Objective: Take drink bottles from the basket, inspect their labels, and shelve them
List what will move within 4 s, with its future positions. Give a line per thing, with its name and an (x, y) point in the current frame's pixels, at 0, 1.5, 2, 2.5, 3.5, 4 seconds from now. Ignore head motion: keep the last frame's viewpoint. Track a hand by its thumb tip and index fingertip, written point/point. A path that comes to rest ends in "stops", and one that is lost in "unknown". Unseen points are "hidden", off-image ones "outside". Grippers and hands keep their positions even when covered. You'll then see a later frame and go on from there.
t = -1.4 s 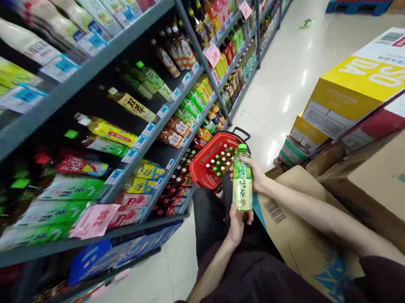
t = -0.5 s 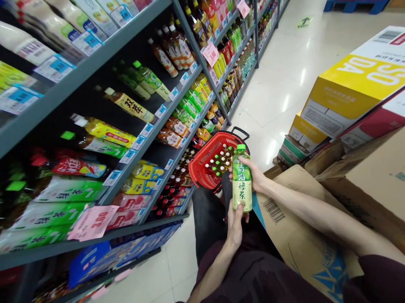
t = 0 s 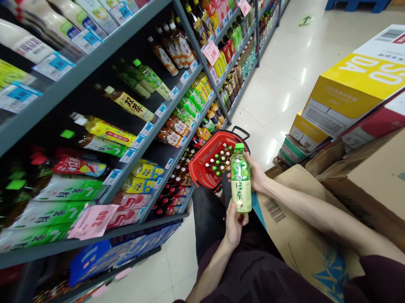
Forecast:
green tea bottle with green cap: (240, 179) (243, 181) (242, 181) (242, 181) (242, 189) (241, 192)
left hand: (232, 201)/(244, 200) (246, 207)/(247, 205) (242, 204)/(246, 203) (239, 204)/(245, 203) (243, 211)/(246, 221) (235, 210)/(238, 227)
right hand: (244, 152)/(232, 159) (241, 155)/(233, 161) (240, 156)/(234, 161) (239, 156)/(234, 162) (240, 158)/(235, 163) (237, 163)/(234, 166)

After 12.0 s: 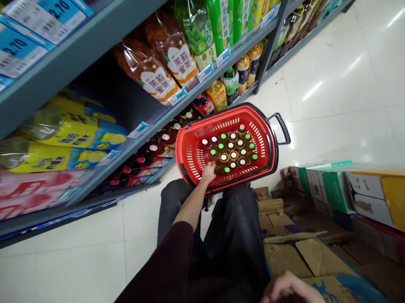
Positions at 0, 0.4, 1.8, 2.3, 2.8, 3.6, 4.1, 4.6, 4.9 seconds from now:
green tea bottle with green cap: (216, 169) (214, 178) outside outside outside outside outside outside outside
left hand: (214, 174)/(215, 167) (210, 178)/(211, 176) unknown

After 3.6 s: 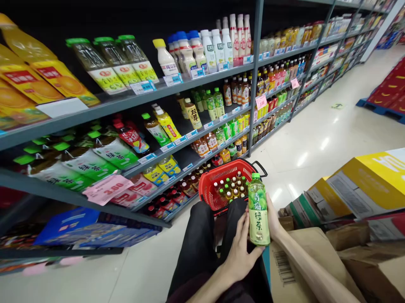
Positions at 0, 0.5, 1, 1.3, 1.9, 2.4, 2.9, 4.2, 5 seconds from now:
green tea bottle with green cap: (258, 210) (256, 210) (263, 204) (265, 201) (264, 201) (263, 201) (269, 199) (263, 202) (263, 205)
left hand: (262, 248)/(248, 214) (260, 240)/(247, 215) (260, 233)/(247, 211) (261, 230)/(258, 216) (261, 230)/(259, 216) (261, 230)/(259, 218) (262, 234)/(264, 232) (266, 230)/(262, 224) (255, 226)/(261, 225)
right hand: (264, 193)/(249, 202) (260, 196)/(252, 197) (270, 187)/(256, 193) (275, 185)/(258, 191) (273, 185)/(257, 192) (271, 185)/(256, 193) (278, 186)/(264, 188) (271, 186)/(259, 190) (271, 186)/(261, 187)

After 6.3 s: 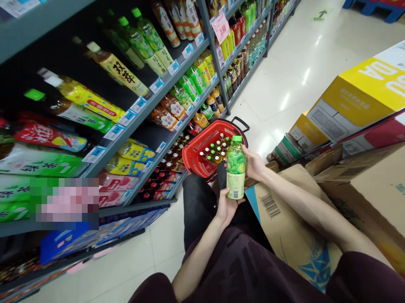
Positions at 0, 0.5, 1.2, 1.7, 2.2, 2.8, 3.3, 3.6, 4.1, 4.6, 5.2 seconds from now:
green tea bottle with green cap: (235, 168) (236, 170) (233, 173) (249, 168) (249, 169) (249, 169) (247, 169) (247, 170) (244, 174) stops
left hand: (230, 186)/(240, 183) (228, 186)/(238, 182) (224, 186)/(240, 188) (240, 185)/(259, 188) (240, 187)/(259, 191) (242, 190)/(260, 190) (245, 197)/(257, 188) (240, 195)/(257, 194) (228, 193)/(253, 195) (224, 189)/(251, 190) (231, 191)/(248, 194)
right hand: (240, 145)/(232, 151) (238, 149)/(232, 151) (239, 152)/(229, 152) (255, 135)/(242, 144) (254, 137)/(241, 145) (254, 136)/(241, 144) (254, 136)/(240, 142) (252, 139)/(243, 141) (249, 141)/(246, 145) stops

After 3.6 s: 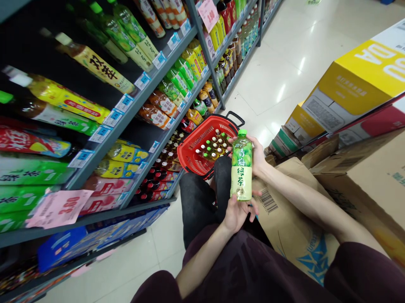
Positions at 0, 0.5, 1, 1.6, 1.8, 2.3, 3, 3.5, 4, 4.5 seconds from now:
green tea bottle with green cap: (242, 167) (239, 171) (237, 170) (240, 170) (240, 170) (235, 170) (236, 174) (235, 175) (233, 181) (228, 181)
left hand: (235, 193)/(253, 191) (224, 192)/(250, 192) (219, 187)/(247, 186) (226, 190)/(244, 191) (227, 189)/(241, 188) (237, 191)/(231, 182) (232, 191)/(240, 190) (228, 188)/(240, 190) (220, 192)/(239, 194) (235, 194)/(230, 180)
right hand: (245, 135)/(236, 137) (242, 136)/(240, 141) (244, 137)/(240, 139) (243, 138)/(239, 140) (241, 138)/(239, 140) (236, 141)/(235, 142) (236, 144)/(234, 141) (237, 146)/(234, 141) (232, 149)/(229, 143) (223, 162)/(224, 157)

